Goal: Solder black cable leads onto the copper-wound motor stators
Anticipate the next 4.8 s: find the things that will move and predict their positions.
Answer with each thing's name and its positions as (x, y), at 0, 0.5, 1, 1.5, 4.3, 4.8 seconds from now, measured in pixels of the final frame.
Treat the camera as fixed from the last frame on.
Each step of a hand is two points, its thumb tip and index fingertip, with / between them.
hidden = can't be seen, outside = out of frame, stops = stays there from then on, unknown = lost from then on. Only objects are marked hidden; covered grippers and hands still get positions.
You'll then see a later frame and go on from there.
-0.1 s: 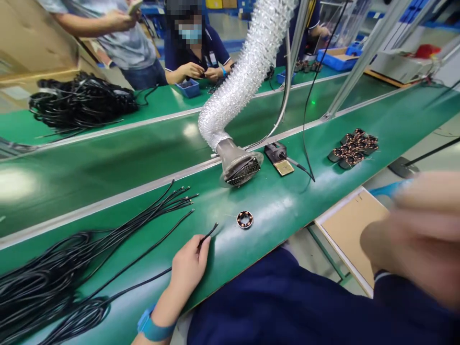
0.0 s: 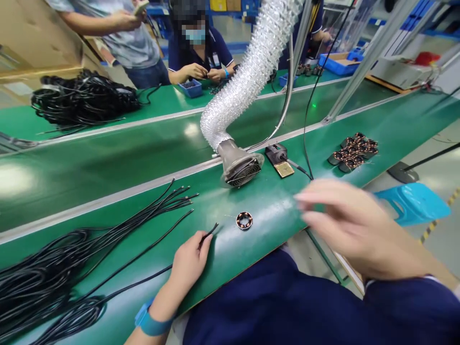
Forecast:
coiled black cable: (80, 314) (94, 305) (163, 277) (203, 225) hidden hidden
left hand: (211, 237)/(209, 239) (220, 227)/(217, 231) (208, 224)/(209, 231) (204, 222)/(205, 215) outside outside/(15, 13)

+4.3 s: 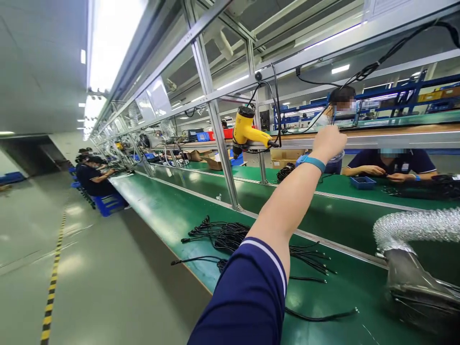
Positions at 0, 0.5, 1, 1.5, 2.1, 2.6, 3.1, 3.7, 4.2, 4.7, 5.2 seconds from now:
coiled black cable: (223, 265) (223, 265) (223, 265) (223, 265) (262, 280) (264, 279) (263, 279) (264, 280) (267, 283) (268, 284) (262, 279)
thin silver solder wire: (333, 119) (346, 145) (346, 182) (343, 204) (346, 214) stops
left hand: (340, 136)/(340, 141) (351, 164)/(345, 174) (342, 231)/(338, 239) (367, 319)/(360, 326) (356, 317)/(353, 305) (358, 318)/(350, 313) (358, 324)/(349, 321) (360, 333)/(350, 327) (362, 344)/(364, 343) (367, 344)/(370, 343) (358, 311)/(350, 311)

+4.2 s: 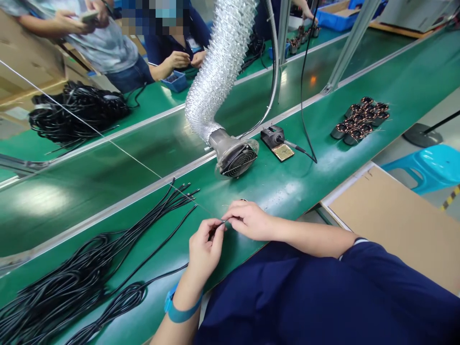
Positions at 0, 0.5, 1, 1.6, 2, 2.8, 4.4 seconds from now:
copper-wound motor stator: (243, 202) (242, 206) (241, 210) (247, 202) (250, 199) (259, 189) (257, 193)
coiled black cable: (124, 301) (124, 301) (131, 298) hidden hidden (149, 284) hidden
left hand: (223, 226)/(223, 224) (225, 222)/(227, 218) (216, 206)/(215, 209) unknown
right hand: (229, 219)/(221, 223) (232, 214)/(226, 219) (238, 231)/(231, 205) (248, 200)/(244, 201) (252, 208)/(238, 199) (251, 195)/(247, 196) (246, 186)/(246, 182)

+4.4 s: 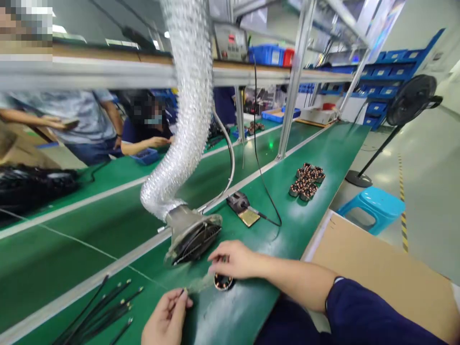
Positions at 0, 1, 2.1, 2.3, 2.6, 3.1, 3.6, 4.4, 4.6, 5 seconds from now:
soldering iron: (261, 215) (271, 213) (231, 254) (231, 256) (229, 258) stops
left hand: (189, 300)/(187, 300) (189, 298)/(191, 304) (193, 301)/(194, 305) stops
right hand: (207, 279)/(209, 271) (262, 207)/(267, 209) (212, 264)/(215, 268) (212, 267)/(214, 272) (210, 270)/(211, 274) (208, 275)/(210, 279) stops

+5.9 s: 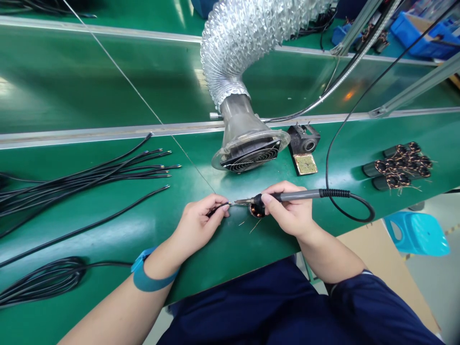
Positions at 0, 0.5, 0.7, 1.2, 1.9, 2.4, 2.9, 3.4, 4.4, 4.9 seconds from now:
copper-wound motor stator: (257, 208) (257, 208) (257, 208) (263, 211) (274, 222) hidden hidden hidden hidden hidden
coiled black cable: (50, 278) (51, 277) (50, 283) (47, 295) (60, 294) (70, 297) (68, 299) (70, 295) (70, 290) (74, 291)
soldering iron: (289, 196) (314, 202) (309, 216) (281, 216) (299, 231) (271, 225) stops
left hand: (228, 207)/(229, 208) (228, 207)/(228, 208) (228, 208)/(228, 208) (231, 207)/(228, 206) (235, 212)/(236, 211) (243, 221)/(246, 221) (240, 222)/(246, 210) (240, 223)/(243, 220) (237, 217)/(239, 217) (240, 217)/(242, 217)
right hand: (263, 196)/(262, 201) (296, 198)/(291, 189) (294, 208)/(294, 189) (260, 220)/(268, 197) (283, 226)/(289, 206) (257, 225)/(253, 218) (258, 222)/(253, 212) (258, 225)/(252, 216) (258, 220)/(257, 216) (253, 221)/(254, 214)

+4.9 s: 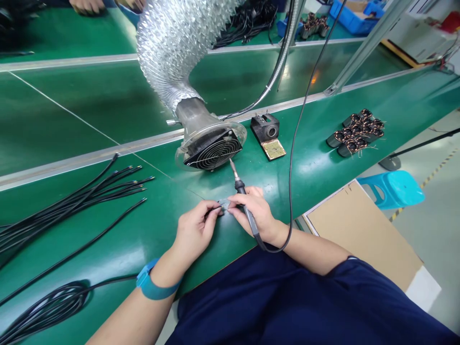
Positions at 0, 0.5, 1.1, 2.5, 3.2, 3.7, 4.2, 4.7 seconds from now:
coiled black cable: (57, 303) (57, 303) (62, 299) (65, 297) (63, 297) (61, 301) (57, 307) (52, 311)
soldering iron: (246, 204) (261, 204) (278, 221) (280, 217) (280, 212) (259, 216) (243, 212) (247, 209)
left hand: (218, 209)/(221, 208) (218, 212)/(222, 211) (219, 216)/(221, 213) stops
right hand: (230, 208)/(226, 201) (247, 209)/(243, 193) (258, 221)/(248, 211) (256, 218)/(250, 207) (263, 211)/(256, 199) (246, 217)/(236, 211) (232, 213)/(224, 205) (234, 210)/(228, 206)

